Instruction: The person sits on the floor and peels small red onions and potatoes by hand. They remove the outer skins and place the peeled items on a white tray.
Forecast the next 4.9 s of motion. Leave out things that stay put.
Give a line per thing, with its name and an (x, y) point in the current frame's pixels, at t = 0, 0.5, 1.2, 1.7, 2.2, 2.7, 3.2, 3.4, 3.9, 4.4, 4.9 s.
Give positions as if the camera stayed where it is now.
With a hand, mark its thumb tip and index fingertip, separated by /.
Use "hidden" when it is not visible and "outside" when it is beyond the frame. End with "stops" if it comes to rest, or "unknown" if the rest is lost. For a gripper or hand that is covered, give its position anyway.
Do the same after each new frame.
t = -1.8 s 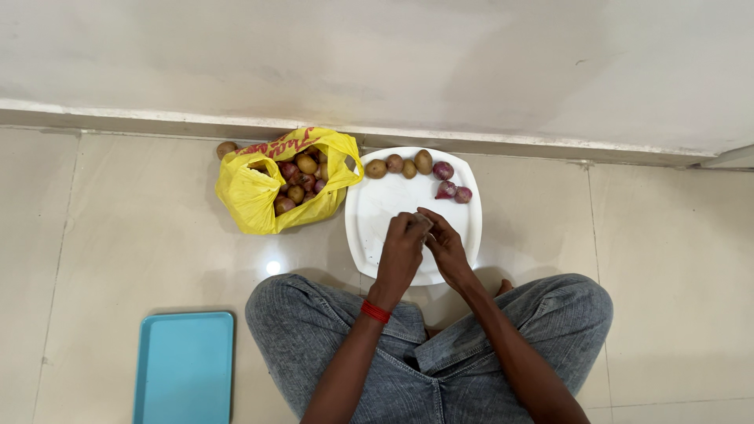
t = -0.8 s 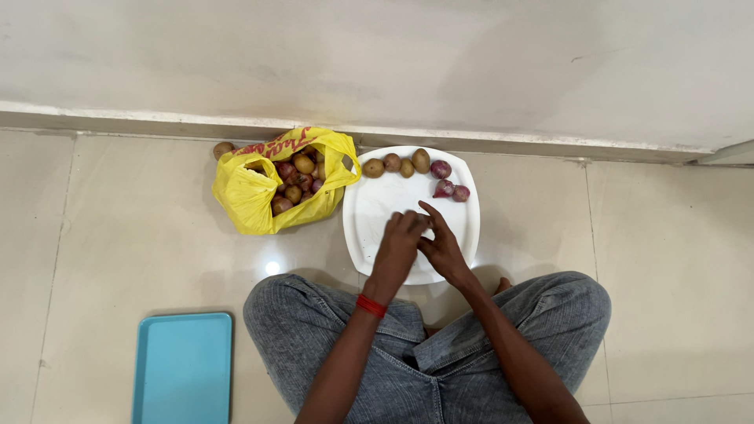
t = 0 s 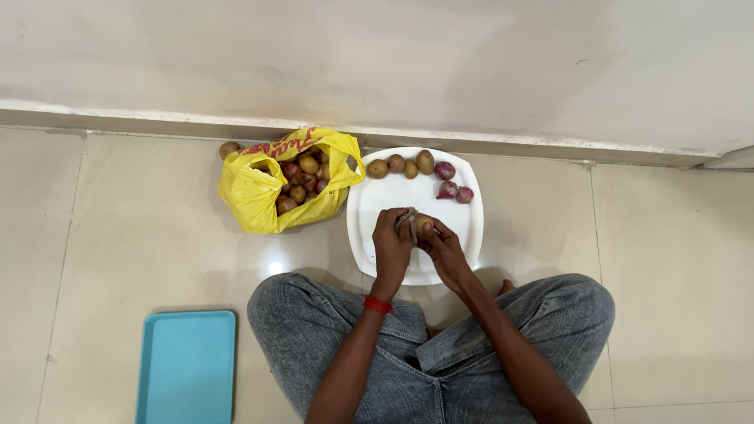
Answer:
large yellow-brown potato: (424, 226) (425, 225) (429, 227) (430, 230) (426, 228) (427, 221) (423, 183) stops
small grey scrubbing cloth: (406, 225) (415, 219) (419, 223) (418, 225) (411, 226) (408, 240) (394, 232) (395, 230) (401, 228) (401, 230) (407, 234)
left hand: (408, 218)/(407, 214) (418, 232)/(426, 216) (423, 232)/(428, 216) (419, 230)/(423, 217) (408, 221)/(415, 217) (406, 232)/(408, 229) (388, 226)/(395, 224) (392, 222)/(395, 223) (396, 224)/(394, 218) (394, 221)/(389, 209) (407, 228)/(400, 227)
right hand: (427, 225)/(415, 216) (440, 221)/(424, 220) (441, 219)/(425, 221) (443, 220)/(425, 219) (443, 219)/(424, 219) (429, 226)/(433, 212) (424, 194)/(424, 180) (427, 192)/(424, 180) (404, 231)/(404, 215) (404, 237)/(403, 222) (415, 227)/(407, 228)

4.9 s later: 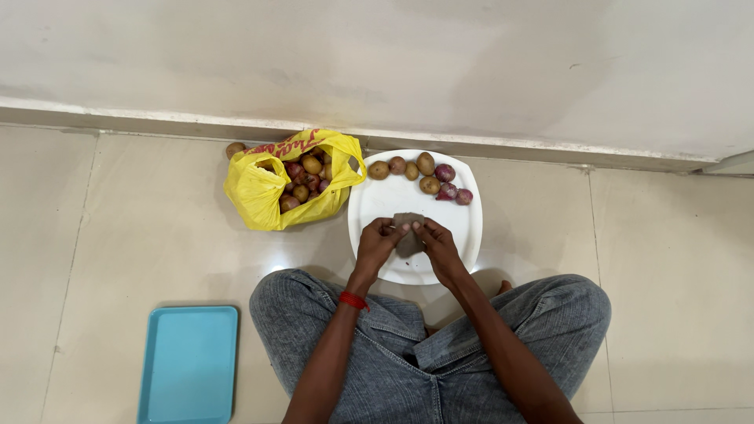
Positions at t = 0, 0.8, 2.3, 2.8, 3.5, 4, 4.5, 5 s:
small grey scrubbing cloth: (409, 233) (407, 237) (365, 205) (373, 207) (384, 210) (394, 220) (405, 222) (399, 221)
small yellow-brown potato: hidden hidden hidden hidden (401, 216) (403, 226) (415, 232) (407, 224)
left hand: (409, 227)/(402, 226) (397, 235)/(413, 225) (357, 199)/(362, 200) (384, 214)/(386, 203) (384, 211)/(383, 198) (393, 225)/(399, 211) (405, 235)/(416, 218) (397, 226)/(406, 211)
right hand: (417, 226)/(409, 227) (420, 223)/(412, 208) (348, 166)/(344, 157) (322, 174)/(299, 156) (409, 218)/(400, 210) (412, 223)/(401, 219) (418, 224)/(407, 218) (415, 231)/(407, 218)

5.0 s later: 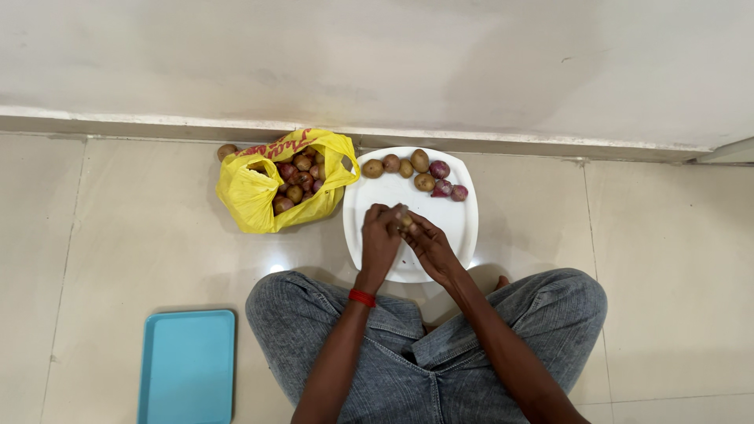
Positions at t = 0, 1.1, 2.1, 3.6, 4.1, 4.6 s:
small grey scrubbing cloth: (397, 217) (403, 217) (407, 224) (399, 218) (408, 222) (411, 226)
small yellow-brown potato: (405, 220) (414, 218) (416, 215) (409, 221) (415, 225) (420, 228)
left hand: (395, 222)/(404, 207) (400, 221)/(404, 208) (405, 232)/(415, 217) (398, 223)/(407, 209) (400, 235)/(411, 216) (405, 242)/(417, 225)

